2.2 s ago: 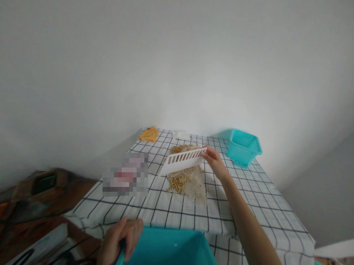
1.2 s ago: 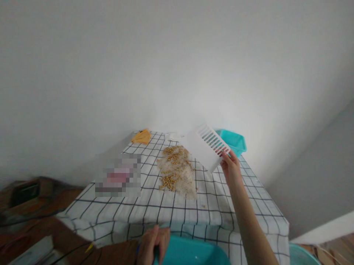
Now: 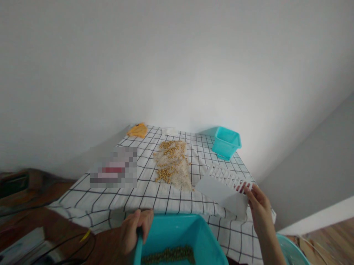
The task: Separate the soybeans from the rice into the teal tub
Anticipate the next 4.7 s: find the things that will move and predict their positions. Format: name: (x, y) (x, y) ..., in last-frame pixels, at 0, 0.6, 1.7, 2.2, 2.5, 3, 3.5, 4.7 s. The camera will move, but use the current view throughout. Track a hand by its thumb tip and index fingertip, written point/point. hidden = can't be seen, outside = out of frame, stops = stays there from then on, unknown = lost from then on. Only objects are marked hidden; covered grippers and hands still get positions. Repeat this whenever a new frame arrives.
white slotted plastic scraper: (224, 189) (224, 191) (200, 180) (192, 176) (191, 178) (189, 178) (190, 181) (191, 181)
teal tub with soybeans: (178, 244) (178, 245) (155, 239) (156, 236) (156, 237) (157, 239) stops
pile of soybeans and rice: (173, 163) (173, 163) (166, 158) (163, 154) (161, 155) (159, 156) (160, 157) (161, 159)
left hand: (138, 210)/(143, 245) (138, 209)/(142, 245) (118, 207)/(121, 245) (116, 208)/(120, 246) (117, 209)/(122, 243) (118, 208)/(123, 245) (119, 207)/(122, 244) (119, 206)/(125, 244)
right hand: (244, 187)/(240, 186) (244, 189)/(239, 189) (217, 177)/(214, 176) (208, 174)/(206, 174) stops

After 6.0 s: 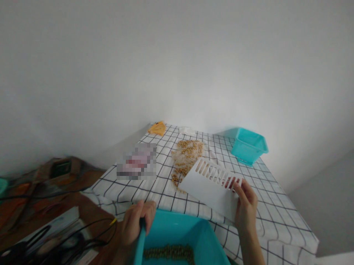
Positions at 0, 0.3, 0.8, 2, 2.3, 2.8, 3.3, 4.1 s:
white slotted plastic scraper: (213, 186) (212, 187) (213, 186) (211, 188) (210, 189) (209, 189) (208, 189) (225, 177)
right hand: (233, 183)/(231, 182) (232, 183)/(231, 182) (233, 182)/(231, 181) (231, 183)/(229, 185) (231, 183)/(228, 184) (230, 183)/(227, 183) (229, 182)/(226, 183) (242, 180)/(244, 181)

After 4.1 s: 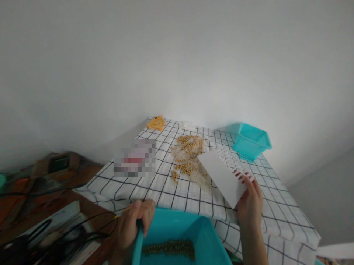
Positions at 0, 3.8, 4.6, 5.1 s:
white slotted plastic scraper: (226, 174) (232, 164) stops
teal tub with soybeans: (179, 240) (180, 230) (186, 236) (190, 236)
left hand: (138, 201)/(143, 238) (134, 203)/(139, 240) (146, 204)/(152, 242) (148, 203)/(155, 244)
right hand: (244, 177)/(246, 178) (237, 176)/(239, 170) (236, 178)/(240, 174) (234, 178)/(237, 174)

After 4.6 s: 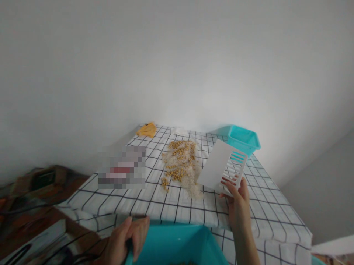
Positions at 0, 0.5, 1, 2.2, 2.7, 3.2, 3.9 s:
white slotted plastic scraper: (223, 167) (221, 169) (217, 169) (214, 171) (211, 173) (210, 174) (218, 171)
teal tub with soybeans: (176, 248) (180, 249) (181, 248) (184, 252) (183, 253) stops
right hand: (227, 182)/(231, 176) (225, 181)/(228, 177) (222, 183)/(225, 176) (221, 185)/(225, 177) (218, 187)/(223, 177) (218, 188)/(221, 178) (226, 181)/(227, 176)

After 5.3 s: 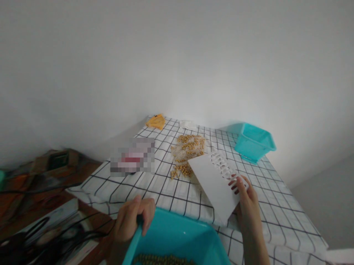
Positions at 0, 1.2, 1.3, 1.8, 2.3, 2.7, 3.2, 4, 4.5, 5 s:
white slotted plastic scraper: (218, 182) (209, 205) (211, 207) (217, 189) (214, 191) (209, 200) (218, 188) (200, 220) (195, 187) (200, 167)
teal tub with soybeans: (174, 243) (171, 245) (171, 245) (165, 243) (164, 245) (165, 245) (165, 245) (169, 245) (167, 235) (172, 226)
left hand: (140, 194)/(144, 237) (139, 194)/(144, 236) (138, 193)/(143, 236) (131, 193)/(135, 236) (131, 193)/(132, 235) (130, 195)/(132, 237) (132, 195)/(132, 238) (132, 195)/(133, 234) (128, 197)/(130, 239) (122, 185)/(126, 232)
right hand: (237, 177)/(233, 179) (228, 185)/(225, 189) (229, 185)/(227, 190) (236, 177)/(233, 178) (232, 179)/(230, 177) (230, 182)/(227, 183) (243, 180)/(239, 179) (238, 251)/(222, 236) (225, 195)/(212, 190) (225, 169)/(216, 170)

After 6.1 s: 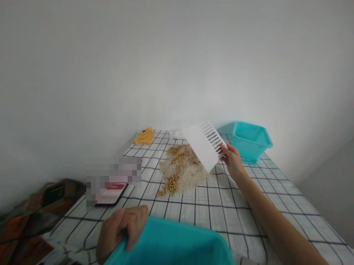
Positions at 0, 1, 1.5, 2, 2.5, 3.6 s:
white slotted plastic scraper: (205, 145) (217, 149) (212, 151) (214, 152) (215, 153) (190, 178)
teal tub with soybeans: (171, 247) (167, 262) (166, 259) (166, 258) (163, 258) outside
pile of soybeans and rice: (181, 169) (181, 169) (183, 167) (183, 168) (184, 168) (171, 155)
left hand: (123, 207)/(127, 252) (127, 204)/(129, 255) (127, 203)/(130, 252) (126, 203)/(129, 250) (123, 206)/(124, 255) (106, 212)/(101, 262)
right hand: (220, 145)/(219, 148) (230, 144)/(229, 147) (223, 145)/(221, 149) (226, 145)/(224, 149) (228, 144)/(226, 148) (201, 159)/(202, 167)

